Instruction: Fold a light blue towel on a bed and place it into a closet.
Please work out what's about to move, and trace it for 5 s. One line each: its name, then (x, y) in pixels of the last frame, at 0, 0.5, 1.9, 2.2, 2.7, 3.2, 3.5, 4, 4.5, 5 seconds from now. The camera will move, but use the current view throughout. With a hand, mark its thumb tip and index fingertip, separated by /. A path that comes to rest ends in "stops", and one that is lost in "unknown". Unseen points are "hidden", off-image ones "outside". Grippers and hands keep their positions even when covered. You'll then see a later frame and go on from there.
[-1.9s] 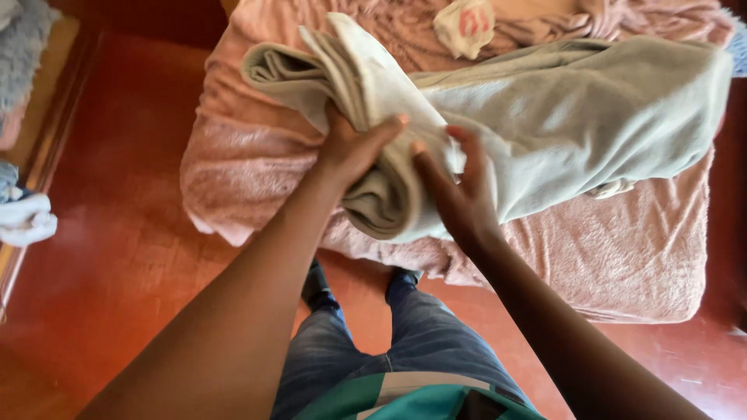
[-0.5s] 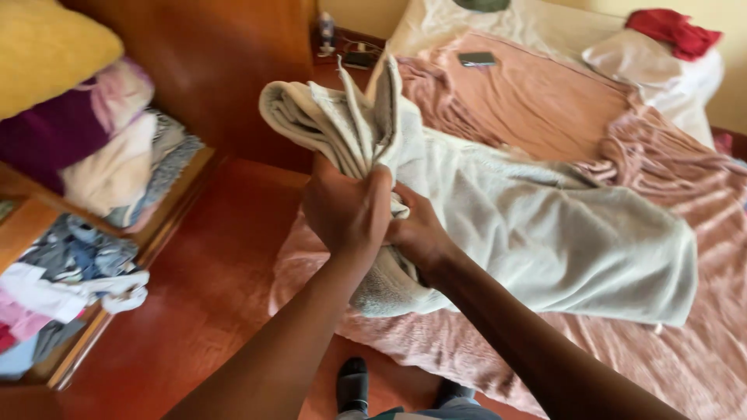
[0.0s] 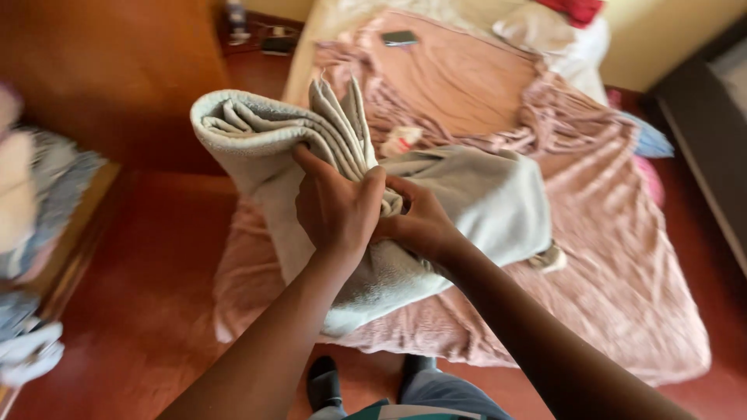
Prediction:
light blue-grey towel: (385, 216) (470, 170) (493, 187) (494, 188) (505, 206) (496, 198) (492, 204) (489, 206) (495, 211) (508, 204)
left hand: (372, 169)/(308, 146) (565, 155)/(534, 126) (409, 173)/(391, 133) (411, 180)/(387, 142) (421, 193)/(414, 195) (432, 186)/(408, 183) (440, 190)/(425, 152) (467, 170)/(446, 167) (481, 178)/(439, 183) (510, 167)/(475, 176)
right hand: (369, 230)/(362, 188) (572, 178)/(571, 160) (514, 226)/(551, 259) (485, 238)/(506, 266) (560, 280)/(582, 286) (542, 256)/(577, 255) (541, 245)/(560, 267) (535, 228)/(537, 264) (540, 233)/(530, 275) (556, 233)/(536, 262)

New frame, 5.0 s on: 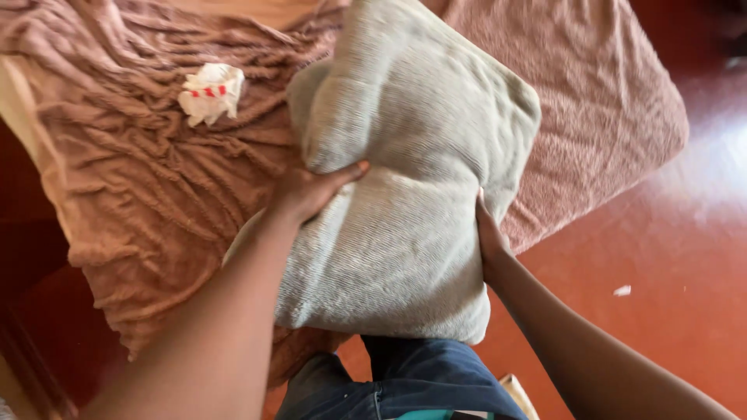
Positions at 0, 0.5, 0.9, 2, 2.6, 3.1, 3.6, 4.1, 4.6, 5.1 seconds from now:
light blue-grey towel: (397, 187) (357, 173) (14, 293) outside outside outside outside outside outside outside
left hand: (363, 167)/(334, 177) (243, 216)/(201, 193) outside unknown
right hand: (471, 186)/(466, 210) (437, 183)/(431, 184) outside unknown

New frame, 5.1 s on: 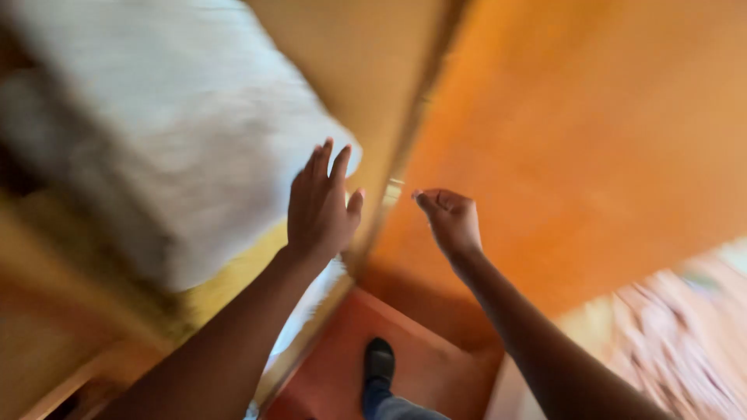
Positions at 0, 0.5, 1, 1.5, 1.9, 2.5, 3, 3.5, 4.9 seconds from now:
wooden closet door: (572, 152) (572, 152) (572, 152) (623, 149) (635, 169) (651, 281) (589, 283) (484, 276) hidden
left hand: (360, 191)/(344, 147) (647, 273)/(626, 320) outside/(742, 306) outside outside outside outside (742, 355)/(739, 364) outside
right hand: (417, 195)/(416, 205) (693, 305)/(655, 299) outside/(723, 324) (741, 233)/(735, 213) outside/(740, 262) outside/(726, 407) outside/(624, 401) outside outside

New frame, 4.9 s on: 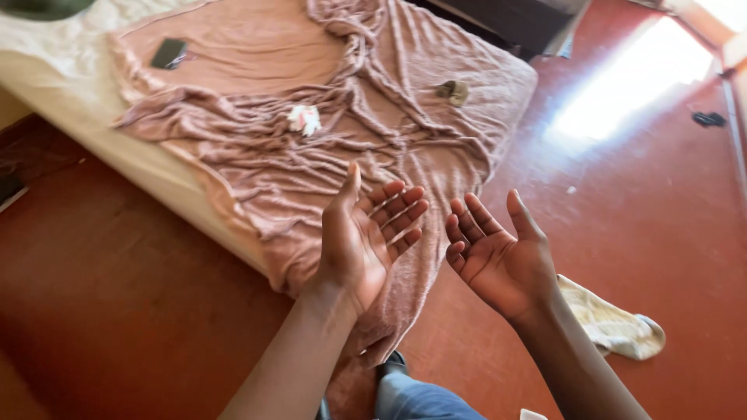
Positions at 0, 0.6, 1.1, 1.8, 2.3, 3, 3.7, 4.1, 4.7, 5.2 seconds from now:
left hand: (347, 168)/(399, 186) (619, 106)/(658, 152) (701, 50)/(719, 93) outside outside outside outside outside outside outside
right hand: (513, 192)/(469, 198) (653, 120)/(630, 154) (733, 95)/(705, 108) outside outside outside outside outside outside outside

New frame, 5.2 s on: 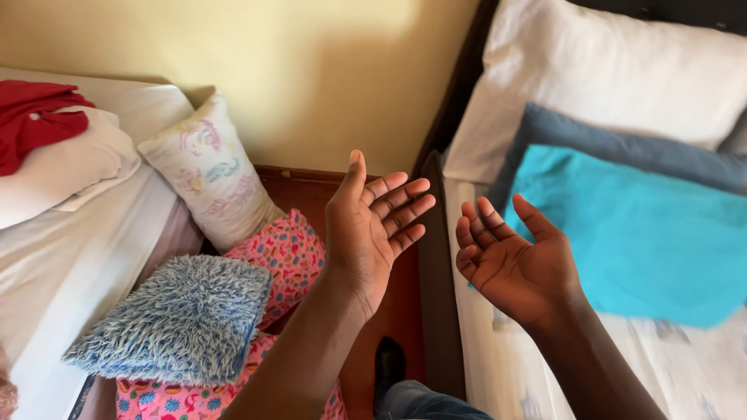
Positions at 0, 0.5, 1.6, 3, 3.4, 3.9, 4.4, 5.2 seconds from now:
red garment: (35, 117) (35, 117) (35, 117) (151, 200) (142, 231) (162, 329) (238, 353) outside
left hand: (352, 155)/(404, 176) (365, 61)/(379, 78) outside/(191, 5) (146, 22)/(149, 33) (147, 26)/(137, 28) (167, 101)/(164, 110) (195, 184)/(204, 201) (146, 194)/(148, 198)
right hand: (517, 197)/(485, 204) (447, 66)/(435, 73) outside/(219, 8) (171, 27)/(186, 36) (119, 31)/(145, 59) (136, 110)/(150, 126) (149, 158)/(183, 170) (118, 195)/(131, 209)

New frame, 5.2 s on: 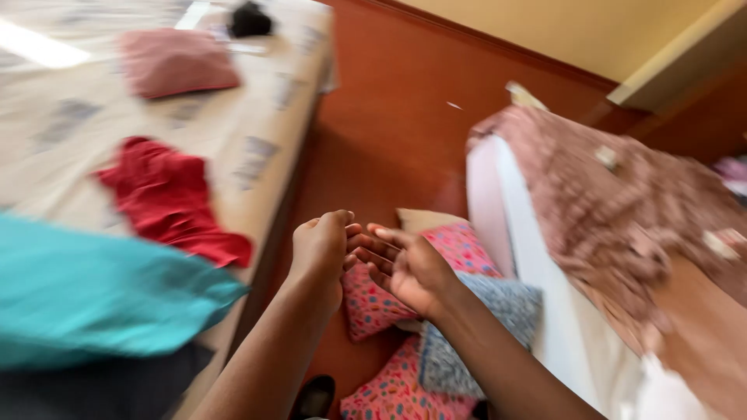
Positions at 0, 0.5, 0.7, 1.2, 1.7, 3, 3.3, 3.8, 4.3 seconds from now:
left hand: (345, 214)/(348, 220) (489, 290)/(490, 296) (543, 364)/(540, 367) (561, 388)/(562, 396) (457, 181)/(462, 192) outside outside outside outside
right hand: (385, 231)/(373, 229) (573, 394)/(563, 380) outside outside (521, 232)/(513, 229) outside outside outside outside

